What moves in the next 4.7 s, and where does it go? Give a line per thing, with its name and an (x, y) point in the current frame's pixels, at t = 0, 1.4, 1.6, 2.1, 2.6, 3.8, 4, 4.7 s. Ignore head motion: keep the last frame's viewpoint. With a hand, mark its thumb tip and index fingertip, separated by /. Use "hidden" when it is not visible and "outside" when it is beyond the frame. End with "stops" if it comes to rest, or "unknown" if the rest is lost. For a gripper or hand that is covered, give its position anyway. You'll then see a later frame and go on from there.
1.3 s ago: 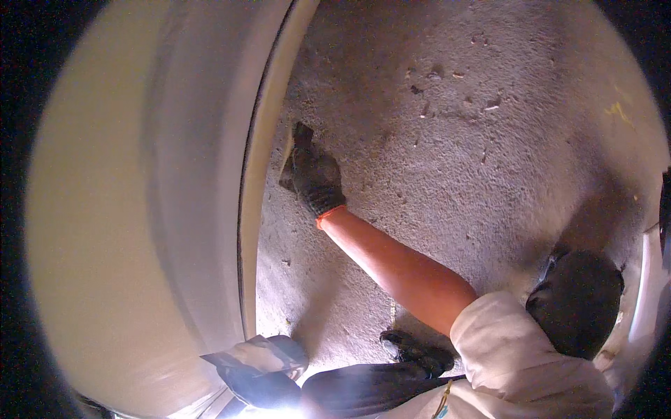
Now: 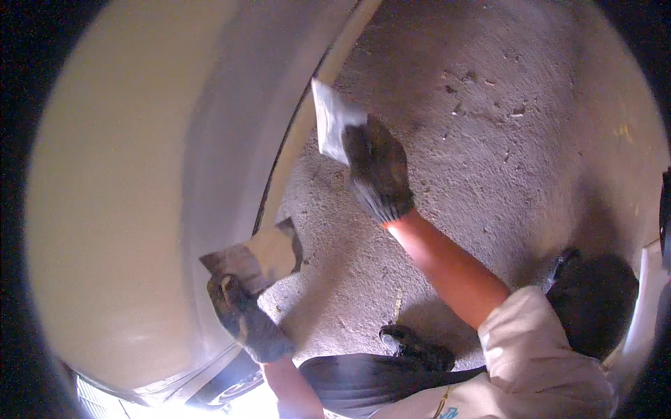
metal putty spreader: (338, 124) (297, 139) (329, 123) (303, 115) (336, 118) (324, 145) (314, 145) (375, 89)
wide metal putty mixing blade: (255, 259) (235, 265) (236, 264) (237, 266) (238, 260) (237, 259) (234, 263) (231, 267)
left hand: (236, 295)/(222, 275) (225, 308)/(206, 291) (231, 310)/(209, 294) (225, 305)/(210, 292) (238, 300)/(212, 294) (221, 300)/(203, 285) (220, 302)/(204, 291) (218, 310)/(198, 294)
right hand: (351, 138)/(342, 125) (290, 144)/(298, 127) (329, 125)/(337, 108) (292, 126)/(314, 98) (360, 107)/(351, 92) (328, 138)/(330, 124) (310, 134)/(317, 127) (395, 80)/(387, 74)

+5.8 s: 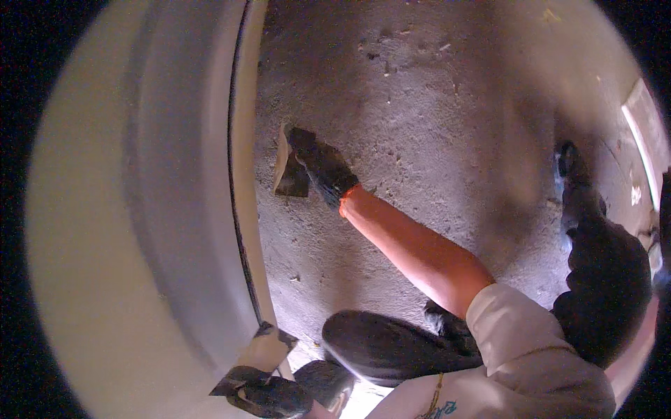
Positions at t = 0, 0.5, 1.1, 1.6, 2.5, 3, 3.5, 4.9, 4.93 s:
metal putty spreader: (292, 162) (274, 202) (274, 191) (245, 186) (259, 201) (267, 219) (277, 220) (301, 183) (303, 171)
wide metal putty mixing blade: (257, 359) (252, 372) (240, 387) (241, 386) (240, 385) (244, 387) (244, 390) (239, 386) (240, 386)
left hand: (245, 389)/(221, 380) (235, 391)/(216, 387) outside/(212, 412) (248, 418)/(212, 410) outside/(214, 410) outside/(220, 416) outside outside/(210, 409) outside/(210, 409)
right hand: (297, 140)/(290, 139) (265, 187)/(265, 182) (273, 190)/(276, 171) (251, 205)/(249, 190) (268, 210)/(264, 190) (259, 217)/(264, 212) (273, 226)/(276, 201) (305, 178)/(297, 166) (310, 161)/(301, 151)

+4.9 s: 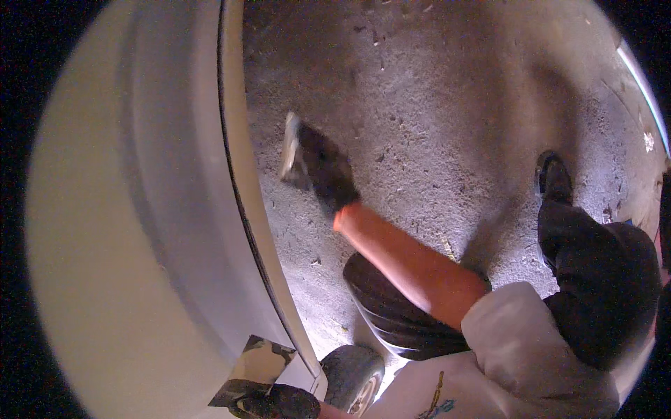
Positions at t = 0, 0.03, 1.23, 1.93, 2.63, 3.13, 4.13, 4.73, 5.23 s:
metal putty spreader: (297, 151) (297, 140) (292, 215) (290, 214) (283, 213) (280, 242) (263, 271) (278, 230) (265, 280)
wide metal putty mixing blade: (253, 371) (254, 371) (256, 377) (315, 398) (315, 363) (312, 364) (307, 378) (305, 374) (306, 382)
left hand: (246, 410)/(224, 397) (246, 410)/(224, 397) (264, 408)/(239, 409) outside (326, 392)/(304, 384) (316, 393)/(300, 382) (319, 399)/(298, 398) (312, 398)/(294, 393) (319, 407)/(296, 401)
right hand: (298, 143)/(292, 137) (301, 127)/(294, 122) (287, 206)/(281, 184) (284, 211)/(279, 207) (281, 220)/(274, 193) (270, 240)/(271, 233) (271, 288)/(270, 270) (274, 219)/(268, 228) (273, 289)/(268, 276)

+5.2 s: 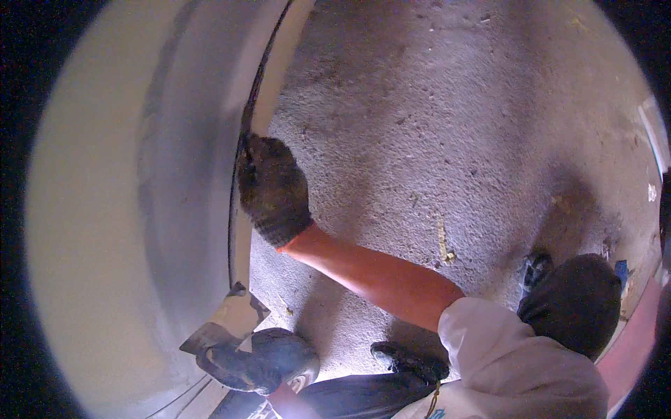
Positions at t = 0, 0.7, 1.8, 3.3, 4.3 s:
metal putty spreader: (247, 141) (251, 159) (272, 204) (238, 198) (275, 187)
wide metal putty mixing blade: (226, 322) (223, 328) (221, 322) (204, 336) (205, 334)
left hand: (231, 365)/(203, 344) (219, 360)/(199, 348) (212, 357)/(198, 348) (196, 369)/(188, 359) (197, 369)/(188, 361)
right hand: (249, 157)/(253, 139) (241, 176)/(248, 167) (272, 203)/(271, 184) (235, 219)/(240, 197) (269, 191)/(271, 180)

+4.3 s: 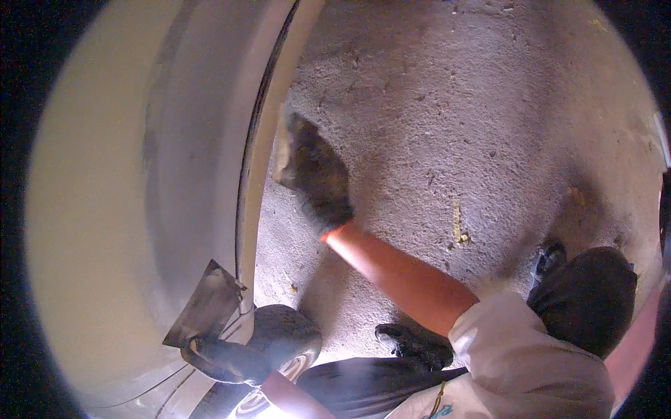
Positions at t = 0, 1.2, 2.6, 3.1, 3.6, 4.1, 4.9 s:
metal putty spreader: (290, 150) (298, 139) (246, 178) (281, 188) (261, 211) (281, 194) (271, 224)
wide metal putty mixing blade: (206, 306) (204, 310) (205, 313) (201, 320) (200, 327) (194, 338) (193, 352)
left hand: (195, 344)/(185, 334) (195, 346)/(187, 337) (192, 348)/(184, 339) (206, 361)/(185, 348) (216, 375)/(191, 361) (211, 383)/(188, 370) (209, 379)/(192, 382)
right hand: (284, 153)/(286, 144) (290, 136)/(292, 125) (249, 198)/(253, 179) (285, 177)/(278, 176) (257, 219)/(259, 204) (284, 186)/(280, 182) (266, 225)/(269, 218)

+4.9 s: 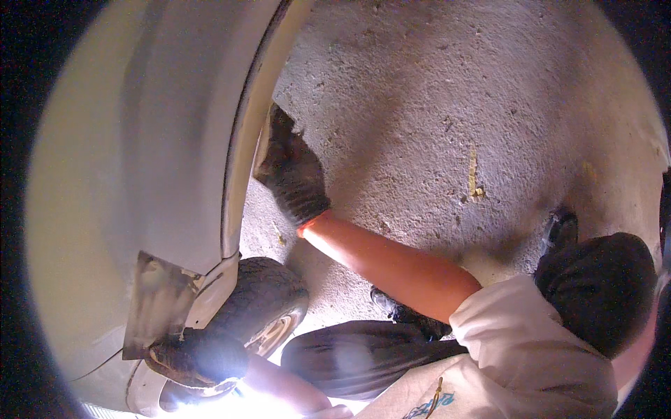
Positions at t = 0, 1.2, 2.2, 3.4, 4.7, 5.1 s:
metal putty spreader: (273, 142) (238, 134) (241, 97) (265, 179) (263, 187) (250, 200)
wide metal putty mixing blade: (160, 305) (167, 312) (168, 315) (172, 338) stops
left hand: (179, 343)/(158, 346) (175, 341)/(158, 352) (191, 353)/(164, 356) (191, 364)/(171, 375) (180, 349)/(165, 363) (176, 354)/(165, 362)
right hand: (267, 142)/(271, 137) (255, 153)/(257, 132) (262, 116)/(262, 103) (264, 178)/(260, 182) (267, 200)/(266, 193) (243, 215)/(248, 203)

